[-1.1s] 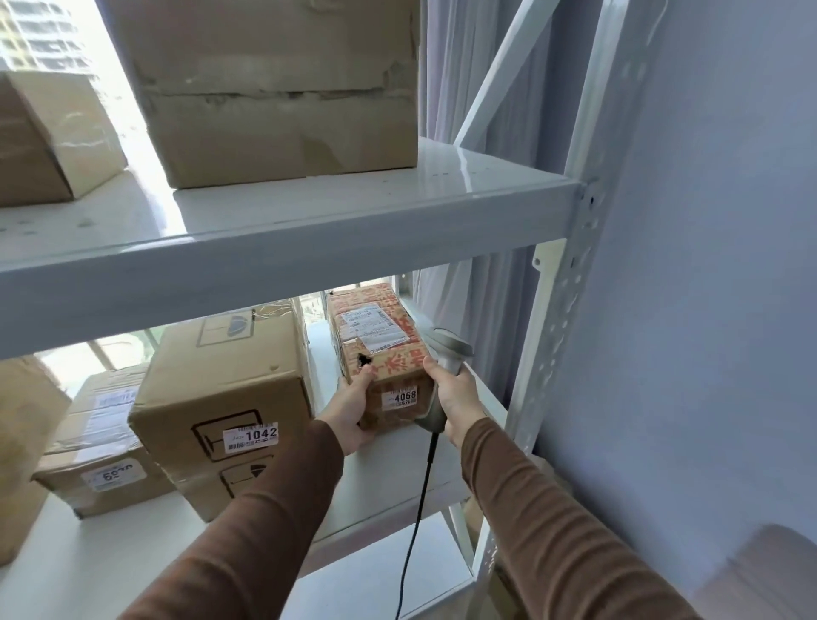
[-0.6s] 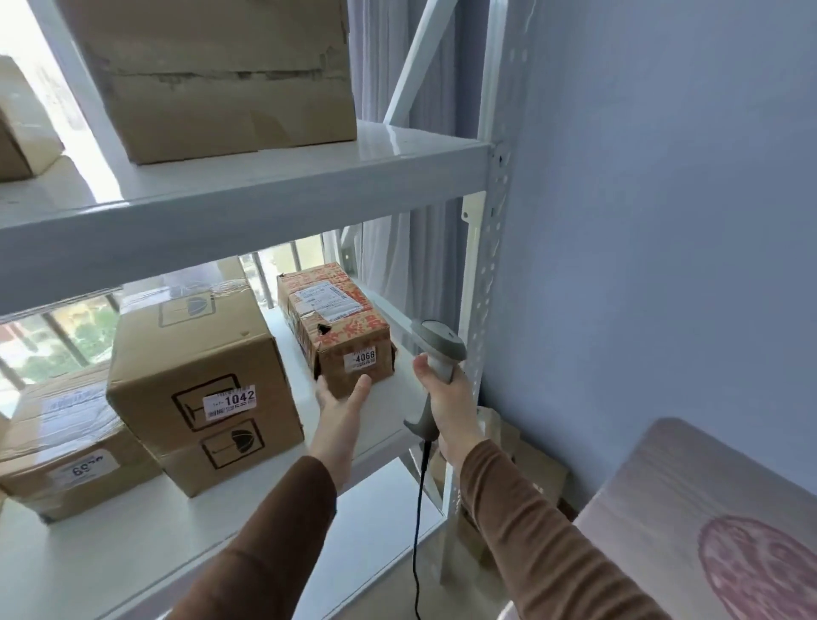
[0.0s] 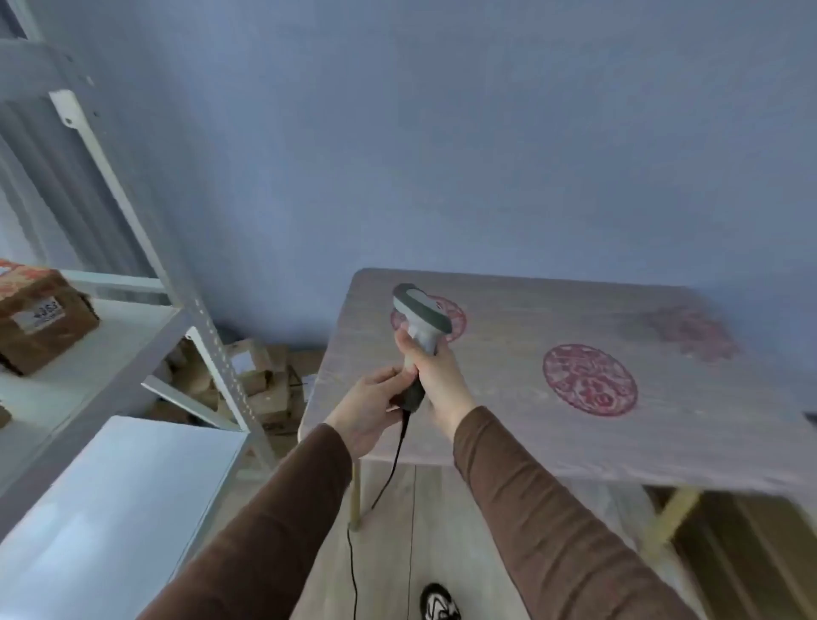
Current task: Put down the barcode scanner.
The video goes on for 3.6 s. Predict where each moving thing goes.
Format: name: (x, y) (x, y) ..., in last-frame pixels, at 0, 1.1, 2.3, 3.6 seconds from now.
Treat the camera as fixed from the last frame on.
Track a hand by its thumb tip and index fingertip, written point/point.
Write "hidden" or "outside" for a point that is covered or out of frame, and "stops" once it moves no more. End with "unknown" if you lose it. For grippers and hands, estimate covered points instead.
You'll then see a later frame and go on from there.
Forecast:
gray corded barcode scanner: (419, 335) outside outside (799, 529)
left hand: (416, 368)/(427, 376) outside outside (814, 559)/(786, 542)
right hand: (394, 331)/(398, 330) outside outside (810, 541)/(803, 534)

